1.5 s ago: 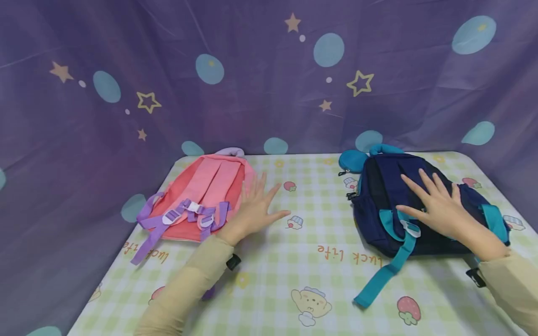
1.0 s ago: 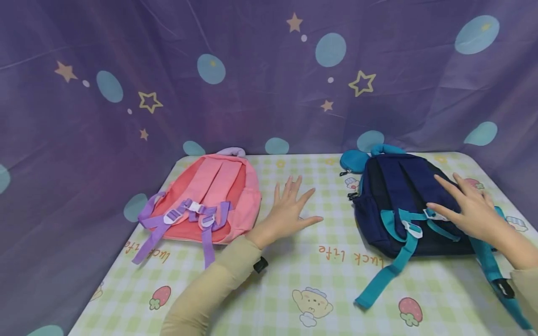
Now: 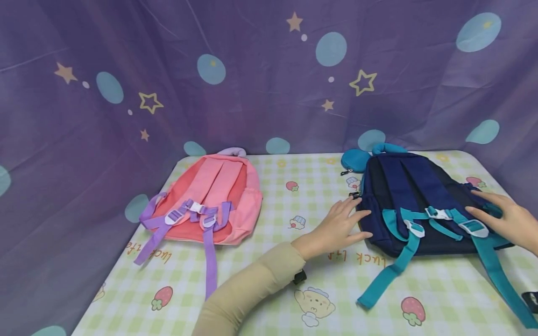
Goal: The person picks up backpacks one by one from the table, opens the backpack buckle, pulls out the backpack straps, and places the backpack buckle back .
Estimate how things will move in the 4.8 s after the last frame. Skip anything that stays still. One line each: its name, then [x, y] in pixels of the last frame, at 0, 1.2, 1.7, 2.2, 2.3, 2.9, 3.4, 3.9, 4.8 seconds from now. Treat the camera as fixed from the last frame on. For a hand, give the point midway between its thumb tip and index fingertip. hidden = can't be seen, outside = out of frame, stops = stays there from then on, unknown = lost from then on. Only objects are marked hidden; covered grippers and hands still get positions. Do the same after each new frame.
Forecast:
navy backpack with teal straps: [419, 202] [418, 201] [418, 201] [412, 202] [409, 202] [395, 203] [385, 203] [371, 202] [343, 201]
left hand: [364, 223] [384, 240] [381, 240] [375, 240] [372, 240] [356, 240] [345, 239] [328, 238] [298, 236]

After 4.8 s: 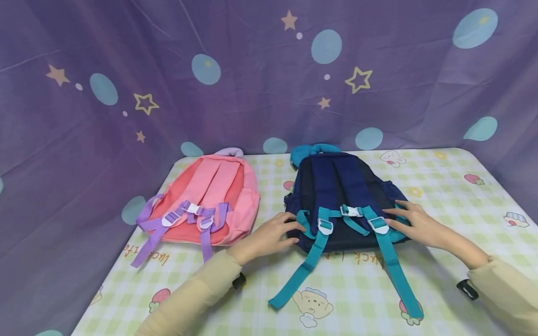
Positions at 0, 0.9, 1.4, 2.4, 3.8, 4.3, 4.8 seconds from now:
navy backpack with teal straps: [340, 200] [320, 199] stops
left hand: [296, 236] [272, 235] [263, 234] [284, 208] [308, 210] stops
right hand: [378, 216] [353, 218] [345, 220] [332, 207] [317, 213] [316, 213] [314, 208]

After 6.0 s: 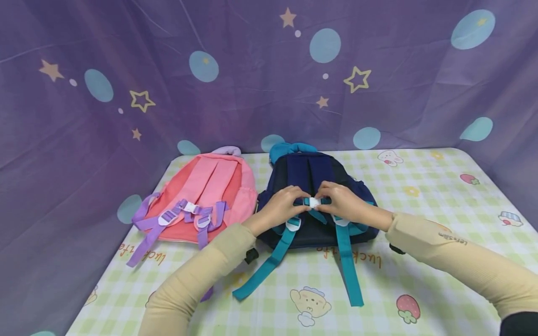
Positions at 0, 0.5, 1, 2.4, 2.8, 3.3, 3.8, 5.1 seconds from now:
left hand: [305, 204] [302, 205] [297, 204] [284, 199] [283, 196] [283, 193] [284, 193] [288, 196]
right hand: [309, 207] [311, 209] [316, 208] [323, 213] [320, 214] [320, 209] [313, 200] [299, 199]

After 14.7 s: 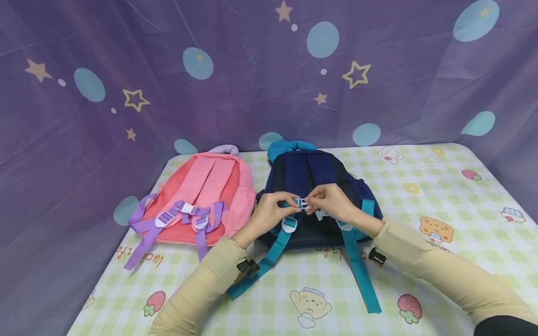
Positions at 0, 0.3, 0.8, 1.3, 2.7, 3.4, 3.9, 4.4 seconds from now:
right hand: [301, 201] [305, 196] [308, 198] [307, 201] [310, 206] stops

